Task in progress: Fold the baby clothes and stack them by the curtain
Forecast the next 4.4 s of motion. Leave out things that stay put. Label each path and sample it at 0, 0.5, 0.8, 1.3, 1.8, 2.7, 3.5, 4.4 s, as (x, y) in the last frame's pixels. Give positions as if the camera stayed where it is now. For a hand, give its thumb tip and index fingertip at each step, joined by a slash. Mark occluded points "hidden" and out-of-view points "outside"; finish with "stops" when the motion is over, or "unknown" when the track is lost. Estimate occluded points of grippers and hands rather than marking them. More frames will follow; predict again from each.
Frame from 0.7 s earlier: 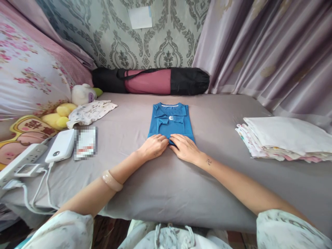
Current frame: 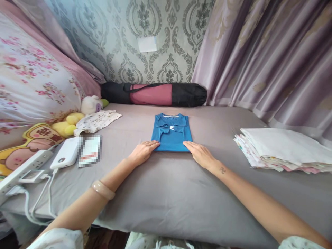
blue baby T-shirt: (172, 133) (173, 148) (173, 146) (173, 138) (173, 135) stops
left hand: (152, 149)/(161, 144) (148, 171)/(161, 164) (151, 162)/(155, 159) (156, 131)/(156, 134) (157, 126)/(156, 127) (156, 126)/(154, 127) (172, 134)/(170, 127) (169, 134)/(169, 128)
right hand: (195, 149)/(182, 143) (204, 169)/(187, 162) (202, 165)/(189, 160) (189, 132)/(190, 135) (189, 125)/(189, 127) (189, 127)/(190, 128) (174, 135)/(172, 127) (172, 134)/(170, 128)

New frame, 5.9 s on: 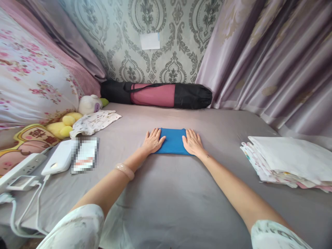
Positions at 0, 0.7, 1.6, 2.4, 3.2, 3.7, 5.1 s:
left hand: (165, 137)/(161, 130) (172, 143)/(168, 135) (169, 136)/(166, 129) (170, 142)/(163, 132) (163, 133)/(161, 130) (162, 134)/(161, 133) (151, 148)/(159, 147)
right hand: (184, 136)/(187, 130) (175, 143)/(176, 134) (178, 137)/(181, 130) (181, 140)/(185, 132) (186, 134)/(185, 130) (186, 135)/(186, 133) (196, 150)/(185, 149)

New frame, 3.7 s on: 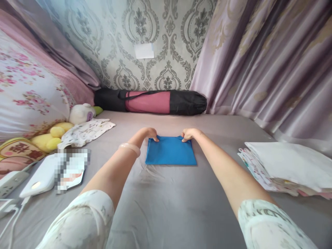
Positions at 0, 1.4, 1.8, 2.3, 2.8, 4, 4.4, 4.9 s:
left hand: (158, 142)/(156, 141) (146, 159)/(155, 157) (160, 145)/(162, 141) (171, 158)/(166, 143) (167, 144)/(167, 136) (164, 142)/(161, 135) (163, 143)/(159, 136) (159, 142)/(155, 137)
right hand: (183, 143)/(182, 141) (193, 159)/(182, 158) (179, 145)/(175, 142) (171, 151)/(171, 142) (172, 143)/(171, 135) (171, 143)/(171, 135) (175, 143)/(177, 136) (180, 142)/(183, 136)

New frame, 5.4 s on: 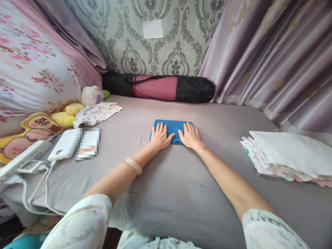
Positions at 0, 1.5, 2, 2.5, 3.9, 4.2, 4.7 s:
left hand: (174, 135)/(165, 126) (171, 127)/(166, 121) (171, 136)/(164, 125) (158, 126)/(152, 126) (159, 126)/(152, 127) (158, 126)/(152, 127) (164, 125)/(157, 124)
right hand: (179, 131)/(185, 124) (179, 127)/(181, 121) (178, 136)/(182, 126) (193, 126)/(192, 128) (189, 127)/(192, 130) (191, 125)/(195, 129) (193, 127)/(199, 128)

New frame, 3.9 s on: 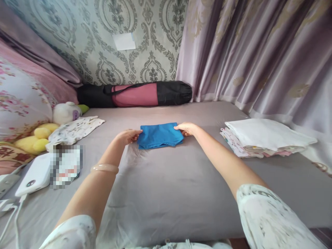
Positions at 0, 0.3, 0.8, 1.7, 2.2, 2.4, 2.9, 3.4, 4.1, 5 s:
blue baby T-shirt: (160, 136) (160, 135) (162, 135) (248, 131) (262, 132) (257, 133) (255, 134) stops
left hand: (145, 132)/(138, 134) (144, 132)/(138, 134) (149, 130)/(142, 130) (228, 123)/(223, 124) (244, 129)/(240, 131) (239, 129)/(237, 131) (239, 134)/(237, 128) (237, 137)/(237, 133) (237, 138)/(238, 133) (229, 119)/(228, 119)
right hand: (174, 128)/(177, 130) (176, 126)/(179, 128) (177, 127)/(182, 126) (261, 117)/(267, 121) (279, 124)/(282, 123) (274, 126)/(275, 123) (265, 129)/(261, 127) (263, 128)/(263, 123) (254, 124)/(254, 121) (239, 126)/(238, 122)

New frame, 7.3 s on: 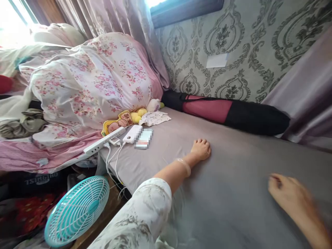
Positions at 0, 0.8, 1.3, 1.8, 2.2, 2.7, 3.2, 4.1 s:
white patterned baby garment: (155, 118) (158, 117) (158, 117) (167, 117) (185, 130) (205, 145) (211, 150) (216, 154)
left hand: (212, 148)/(208, 146) (151, 123)/(154, 120) (150, 119)/(151, 120) (172, 114)/(174, 117) (203, 128)/(203, 131) (237, 149)/(234, 153) (220, 149)/(229, 145) (229, 151)/(229, 151)
right hand: (266, 181)/(257, 177) (222, 163)/(223, 164) (223, 163)/(223, 165) (223, 162)/(222, 165) (224, 163)/(222, 165) (228, 159)/(226, 158) (257, 160)/(251, 159) (265, 169)/(260, 166)

